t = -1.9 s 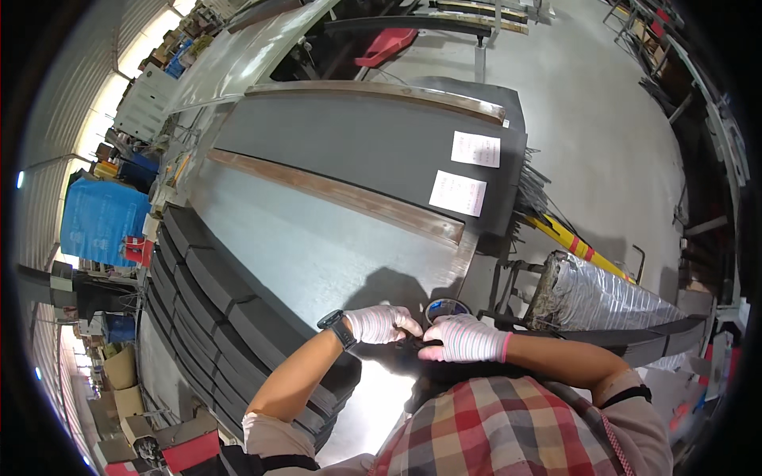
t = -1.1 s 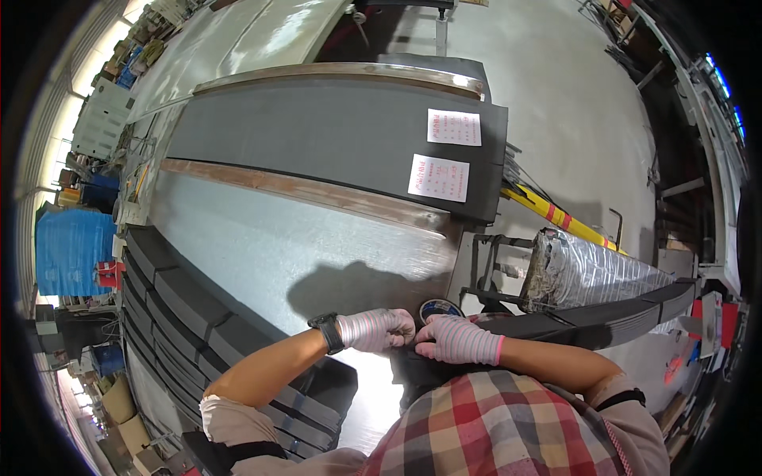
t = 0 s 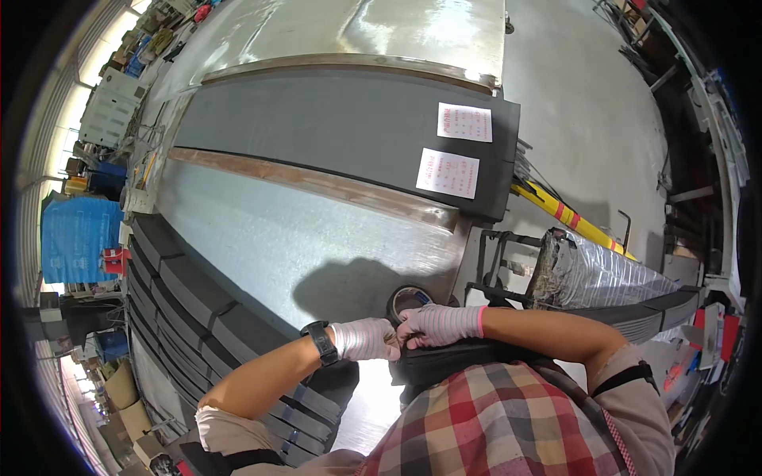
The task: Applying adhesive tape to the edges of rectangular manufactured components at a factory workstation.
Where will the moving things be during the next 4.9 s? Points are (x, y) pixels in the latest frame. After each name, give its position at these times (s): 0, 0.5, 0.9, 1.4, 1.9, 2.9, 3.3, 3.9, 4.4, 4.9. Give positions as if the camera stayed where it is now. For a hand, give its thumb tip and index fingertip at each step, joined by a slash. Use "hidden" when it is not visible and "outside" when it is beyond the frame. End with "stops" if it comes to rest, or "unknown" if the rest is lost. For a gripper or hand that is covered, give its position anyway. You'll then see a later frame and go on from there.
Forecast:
roll of black adhesive tape: (411, 302) (417, 294) (417, 294) (491, 294) (428, 305) (418, 311) (426, 306) (597, 289) (593, 279) (589, 278)
bundle of long black foam strips: (589, 317) (588, 314) (583, 316) (592, 318) (563, 326) (556, 329) (556, 326) (542, 334) (537, 324) (541, 325)
left hand: (393, 357)/(387, 356) (387, 332)/(383, 336) (392, 353)/(387, 349) (398, 344)/(410, 337) (395, 340)/(398, 338) (391, 358)/(395, 342) (403, 354)/(397, 343) (401, 356)/(404, 316) (400, 339)/(374, 335) (385, 331)/(378, 333)
right hand: (411, 348)/(397, 347) (407, 337)/(400, 333) (407, 337)/(397, 333) (477, 353)/(470, 336) (409, 351)/(413, 345) (406, 363)/(409, 353) (410, 359)/(417, 349) (563, 356)/(573, 303) (567, 343)/(570, 296) (565, 342)/(566, 298)

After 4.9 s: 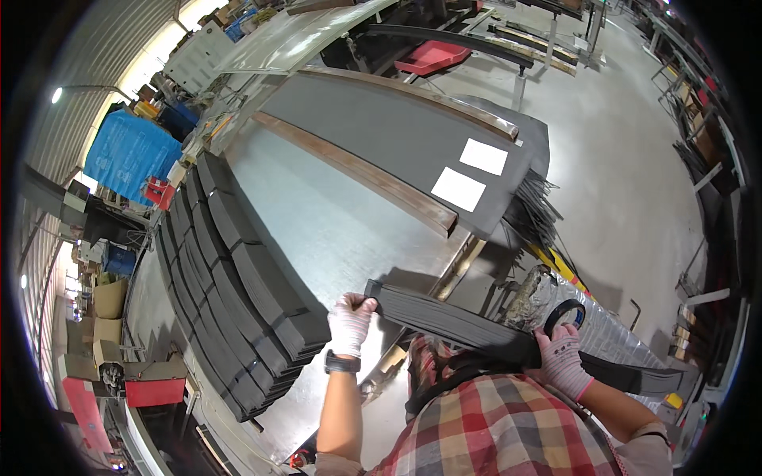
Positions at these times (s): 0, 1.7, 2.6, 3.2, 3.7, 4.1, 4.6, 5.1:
roll of black adhesive tape: (564, 318) (451, 274) (480, 292) (528, 297) (481, 280) stops
bundle of long black foam strips: (506, 343) (527, 319) (539, 326) (559, 335) (547, 329) stops
left hand: (370, 300)/(363, 301) (415, 295)/(418, 296) (420, 306)/(408, 286) (439, 299)/(401, 291) (420, 284)/(418, 271) (423, 250)/(427, 250) (390, 297)/(393, 289) (418, 290)/(409, 288)
right hand: (527, 375)/(538, 330) (427, 313)/(429, 297) (460, 330)/(458, 314) (494, 351)/(501, 312) (458, 332)/(459, 293) stops

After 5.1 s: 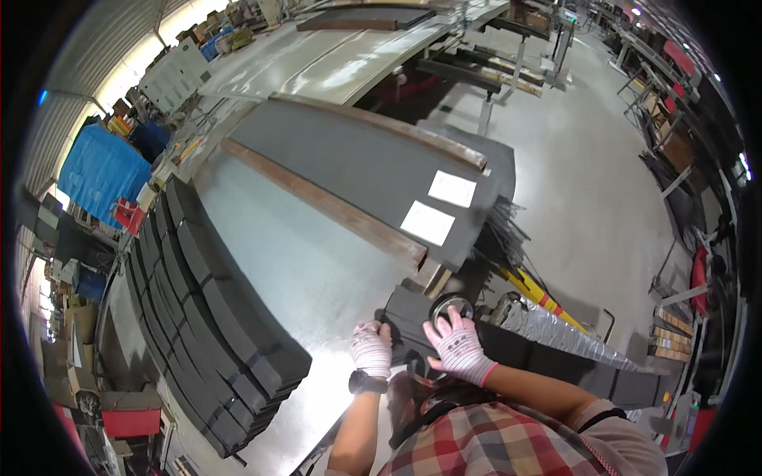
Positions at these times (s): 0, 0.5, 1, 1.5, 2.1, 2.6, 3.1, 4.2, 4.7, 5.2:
roll of black adhesive tape: (452, 312) (442, 315) (515, 328) (522, 332) (516, 324) (522, 332) (532, 360) (536, 320) (479, 298) (466, 290)
bundle of long black foam strips: (518, 353) (545, 366) (558, 365) (562, 364) (558, 364) (561, 372) (565, 389) (516, 375) (494, 365) (489, 357)
left hand: (388, 327)/(379, 325) (359, 320)/(364, 309) (364, 278)/(371, 272) (357, 256)/(354, 257) (363, 261)/(367, 256) (346, 253)/(354, 243) (271, 249)/(273, 253) (443, 359)/(440, 358) (417, 347)/(396, 344) (411, 352)/(404, 346)
right hand: (433, 359)/(428, 324) (422, 359)/(420, 326) (485, 368)/(490, 332) (493, 379)/(497, 340) (483, 377)/(491, 328) (487, 378)/(489, 344) (496, 411)/(496, 377) (510, 351)/(514, 346) (450, 314)/(452, 321) (437, 307)/(444, 314)

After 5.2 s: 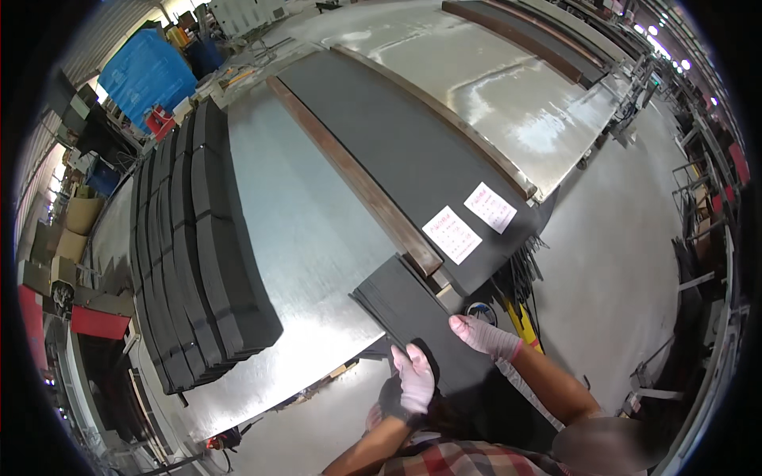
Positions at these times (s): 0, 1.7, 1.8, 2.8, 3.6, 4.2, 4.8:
roll of black adhesive tape: (481, 314) (497, 332) (499, 336) (508, 347) (550, 400) (573, 430) (434, 363)
bundle of long black foam strips: (476, 387) (523, 393) (529, 397) (488, 368) (523, 414) (549, 455) (302, 283)
left hand: (402, 353)/(397, 344) (439, 404)/(438, 411) (437, 407)/(437, 413) (450, 370)/(459, 372) (483, 345)/(487, 335) (415, 326)/(421, 311) (219, 197)/(233, 198)
right hand: (447, 321)/(450, 329) (474, 393)/(484, 355) (464, 406)/(476, 366) (467, 408)/(459, 387) (523, 323)/(527, 323) (534, 475)/(555, 428) (402, 420)/(427, 370)

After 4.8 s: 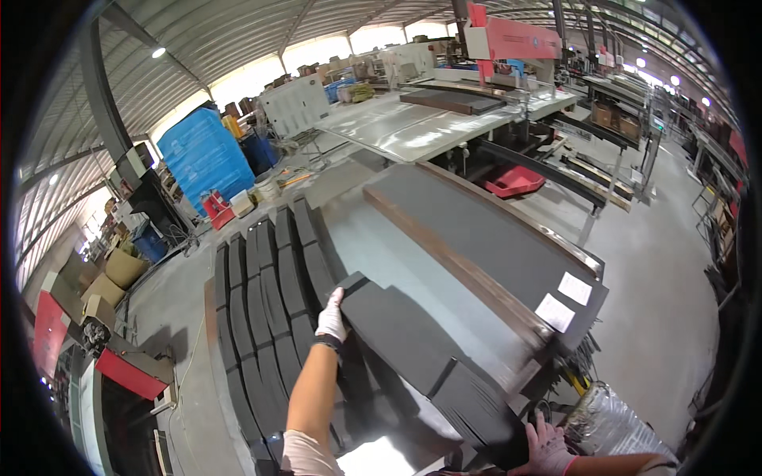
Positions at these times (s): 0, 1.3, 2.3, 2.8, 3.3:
roll of black adhesive tape: (538, 415) hidden (635, 391) hidden hidden
bundle of long black foam strips: (429, 363) (436, 333) (437, 321) (428, 312) (410, 276)
left hand: (341, 286)/(347, 289) (479, 437)/(472, 410) (455, 384)/(413, 388) (424, 384)/(389, 385) (394, 347)/(359, 345)
right hand: (513, 471)/(533, 422) (465, 387)/(478, 366) (622, 402)/(622, 398) (624, 408)/(618, 415) (626, 353)/(626, 358)

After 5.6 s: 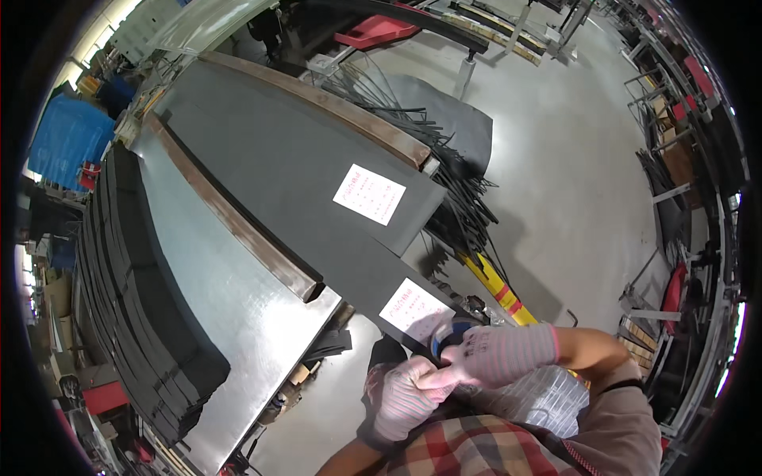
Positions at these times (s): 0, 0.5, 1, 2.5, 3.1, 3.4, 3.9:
roll of black adhesive tape: (454, 339) (451, 319) hidden hidden (423, 351) hidden hidden
stack of black foam strips with a white label: (280, 214) (280, 231) (276, 221) (357, 276) (347, 270) (355, 266) (373, 273)
left hand: (449, 380)/(431, 380) (411, 352)/(410, 336) (410, 343)/(390, 334) (410, 345)/(420, 331) (430, 355)/(417, 350) (428, 340)/(408, 322) (410, 312)/(396, 313)
right hand: (468, 384)/(427, 374) (439, 324)/(446, 302) (437, 351)/(426, 339) (447, 301)/(443, 291) (426, 371)/(416, 336) (467, 278)/(471, 277) (421, 306)/(436, 275)

